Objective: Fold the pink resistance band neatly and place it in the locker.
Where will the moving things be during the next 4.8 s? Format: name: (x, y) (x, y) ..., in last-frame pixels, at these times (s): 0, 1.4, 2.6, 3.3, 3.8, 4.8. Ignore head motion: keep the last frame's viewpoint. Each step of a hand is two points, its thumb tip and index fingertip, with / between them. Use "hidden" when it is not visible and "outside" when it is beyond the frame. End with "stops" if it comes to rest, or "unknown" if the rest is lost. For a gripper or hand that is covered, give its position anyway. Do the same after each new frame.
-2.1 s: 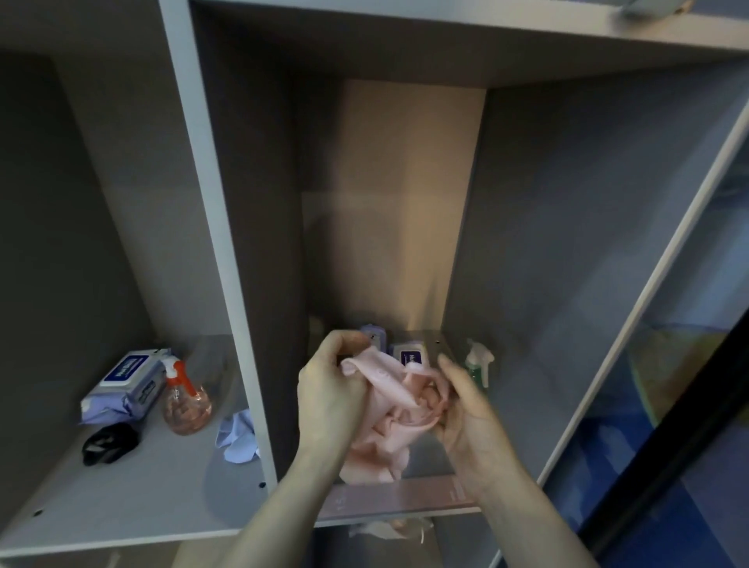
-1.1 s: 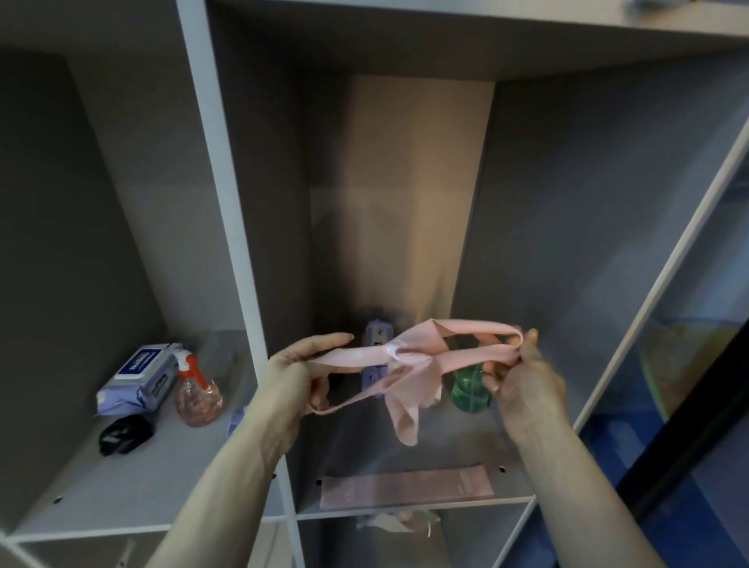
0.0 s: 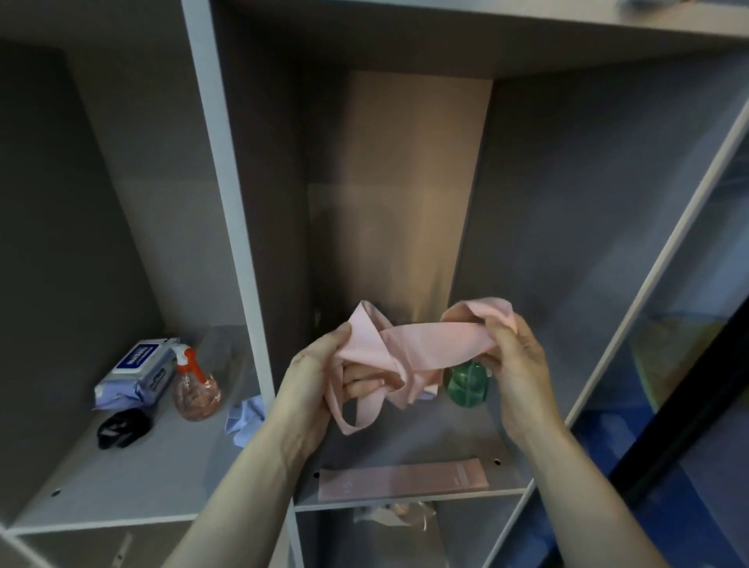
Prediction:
pink resistance band: (372, 357) (381, 398) (381, 369) (379, 421) (389, 418) (369, 413)
pink resistance band: (435, 342) (385, 421) (463, 362) (430, 375) (465, 343) (401, 403)
left hand: (355, 330)/(376, 337) (373, 327)/(381, 324) (331, 324)/(338, 370) (399, 392)/(387, 344) (379, 371)/(375, 344) (411, 325)/(404, 328)
right hand: (486, 322)/(474, 308) (403, 370)/(403, 365) (518, 329)/(513, 318) (444, 310)/(421, 303) (478, 268)/(459, 257) (427, 330)/(440, 298)

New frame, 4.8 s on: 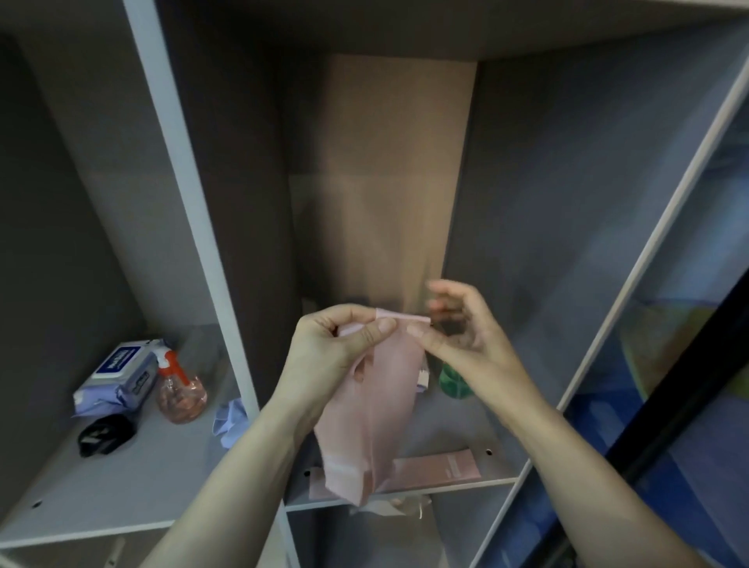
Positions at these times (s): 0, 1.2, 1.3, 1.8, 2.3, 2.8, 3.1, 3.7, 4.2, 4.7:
pink resistance band: (351, 416) (344, 361) (352, 345) (356, 364) (400, 368) (394, 350) (378, 374) (381, 407) (392, 406) (404, 412)
pink resistance band: (384, 404) (400, 445) (390, 466) (423, 404) (447, 413) (454, 377) (439, 411) (398, 410) (406, 406) (407, 406)
left hand: (393, 323)/(387, 326) (331, 290)/(341, 250) (348, 282)/(360, 240) (363, 286)/(361, 257) (392, 380)/(400, 315) (390, 340)/(399, 318) (377, 303)/(372, 299) (377, 309)/(392, 323) (396, 303)/(402, 320) (443, 382)/(448, 377)
right hand: (410, 327)/(423, 293) (429, 344)/(423, 356) (409, 374)/(406, 381) (420, 340)/(422, 352) (460, 305)/(455, 311) (470, 306)/(471, 311) (456, 317)/(446, 318) (383, 334)/(405, 329) (396, 315)/(415, 289) (409, 315)/(422, 326)

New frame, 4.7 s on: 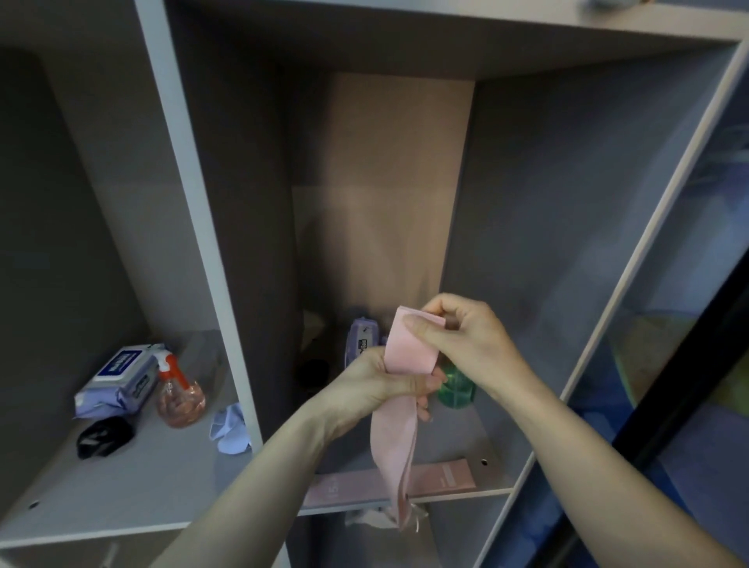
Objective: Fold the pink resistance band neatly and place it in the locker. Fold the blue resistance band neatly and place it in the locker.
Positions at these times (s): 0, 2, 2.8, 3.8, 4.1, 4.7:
pink resistance band: (396, 416) (400, 495) (395, 496) (379, 483) (423, 481) (423, 481)
pink resistance band: (399, 410) (400, 495) (395, 496) (379, 483) (423, 481) (423, 481)
left hand: (435, 387)/(440, 382) (360, 494)/(322, 481) (338, 508)/(349, 451) (322, 481)/(322, 449) (208, 504)/(208, 479) (90, 525)/(102, 482)
right hand: (403, 321)/(415, 331) (457, 465)/(473, 460) (450, 497)/(439, 453) (405, 481)/(399, 434) (288, 512)/(278, 469) (170, 521)/(183, 457)

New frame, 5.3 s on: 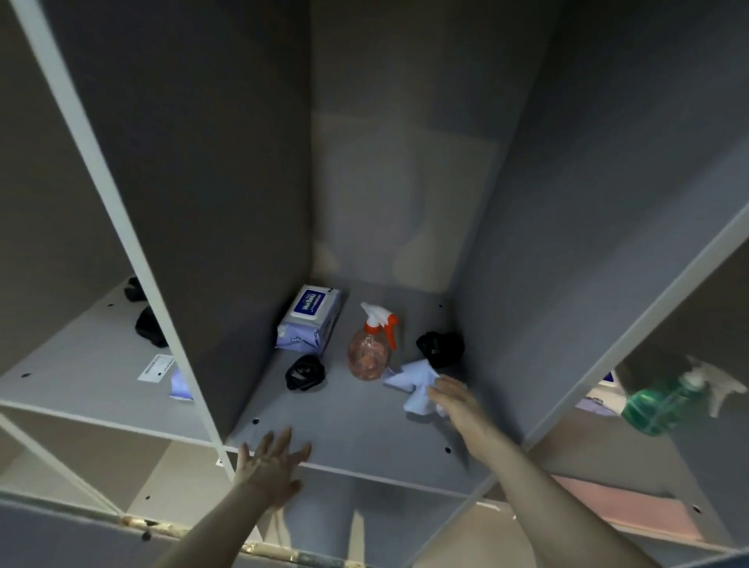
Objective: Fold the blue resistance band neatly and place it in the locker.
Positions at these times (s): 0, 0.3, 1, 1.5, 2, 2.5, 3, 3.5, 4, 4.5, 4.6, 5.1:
blue resistance band: (418, 385) (398, 380) (391, 374) (380, 355) (351, 350) (361, 375) (373, 359) (386, 362) (373, 361) (401, 357) (398, 367) (407, 345)
left hand: (302, 479)/(311, 436) (360, 402)/(345, 388) (372, 349)/(377, 344) (386, 355)/(386, 365) (381, 371)/(379, 352) (336, 334)/(370, 358) (352, 300)/(382, 354) (375, 327)/(395, 345) (374, 305)/(371, 342) (373, 313)/(368, 340) (373, 307)/(383, 335) (401, 360)/(401, 352)
right hand: (429, 392)/(433, 383) (453, 374)/(431, 370) (422, 393)/(416, 386) (424, 380)/(428, 366) (382, 399)/(396, 383) (403, 393)/(400, 408) (394, 392)/(406, 388) (427, 379)/(424, 383) (394, 363)/(404, 367) (438, 339)/(407, 330) (427, 334)/(389, 337) (427, 353)/(416, 339)

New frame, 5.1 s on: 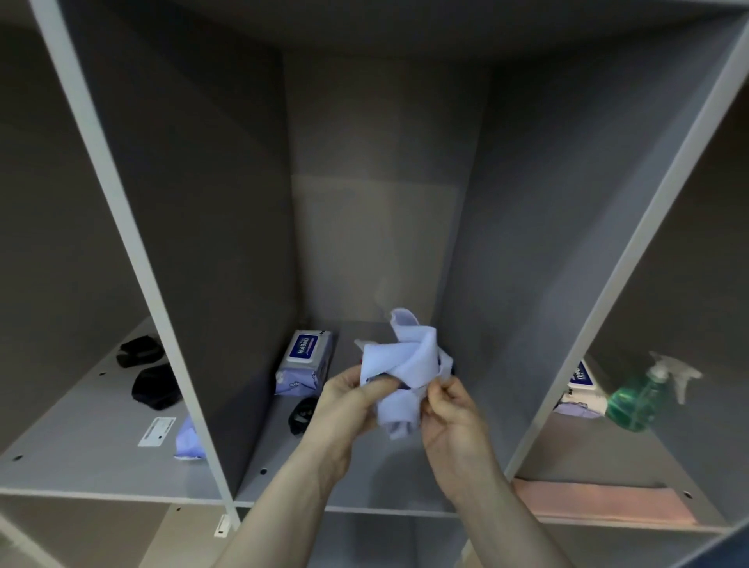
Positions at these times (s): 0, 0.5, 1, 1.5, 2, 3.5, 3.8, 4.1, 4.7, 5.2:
blue resistance band: (404, 370) (401, 384) (388, 402) (394, 402) (412, 394) (399, 411) (406, 406) (406, 420) (385, 407) (399, 420)
left hand: (401, 384)/(400, 377) (379, 376)/(388, 373) (369, 363)/(383, 371) (364, 352)/(382, 354) (404, 365)/(403, 386) (380, 368)/(387, 373) (380, 372)/(391, 369) (377, 368)/(401, 376) (359, 358)/(360, 369) (392, 360)/(382, 382)
right hand: (423, 374)/(412, 363) (421, 372)/(417, 369) (399, 397)/(407, 410) (423, 389)/(397, 385) (415, 385)/(427, 371) (412, 379)/(414, 394) (424, 372)/(406, 377) (419, 385)/(402, 379) (415, 365)/(414, 399) (450, 347)/(432, 380)

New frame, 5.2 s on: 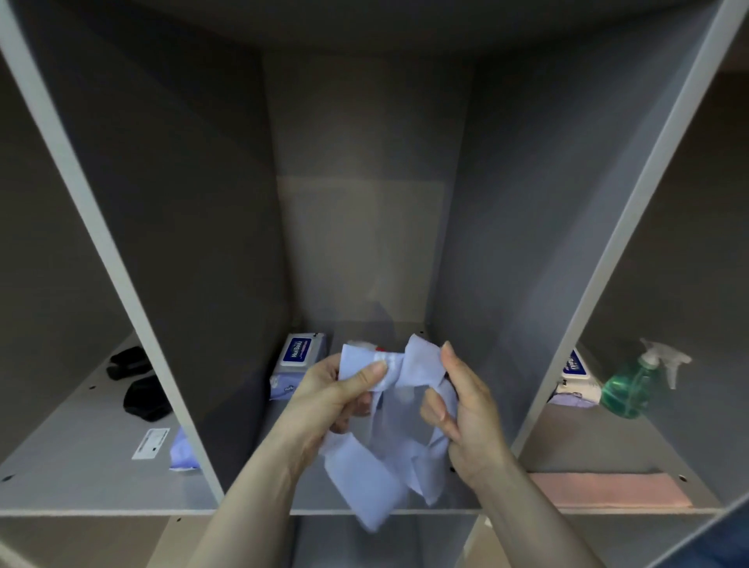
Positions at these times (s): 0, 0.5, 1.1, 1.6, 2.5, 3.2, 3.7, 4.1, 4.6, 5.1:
blue resistance band: (392, 422) (382, 396) (374, 423) (352, 402) (366, 385) (376, 375) (380, 369) (364, 354) (359, 353) (374, 394)
left hand: (383, 361)/(374, 384) (366, 339)/(372, 371) (390, 363)/(385, 355) (360, 350)/(354, 366) (314, 331)/(343, 362) (314, 340)/(324, 375) (341, 370)/(354, 383) (247, 317)/(284, 338) (329, 325)/(325, 319) (353, 309)/(379, 340)
right hand: (440, 346)/(423, 379) (410, 375)/(407, 375) (425, 357)/(406, 361) (418, 339)/(403, 348) (450, 340)/(434, 345) (480, 315)/(466, 323) (493, 298)/(475, 302) (517, 284)/(503, 286) (460, 286)/(453, 300) (390, 363)/(397, 375)

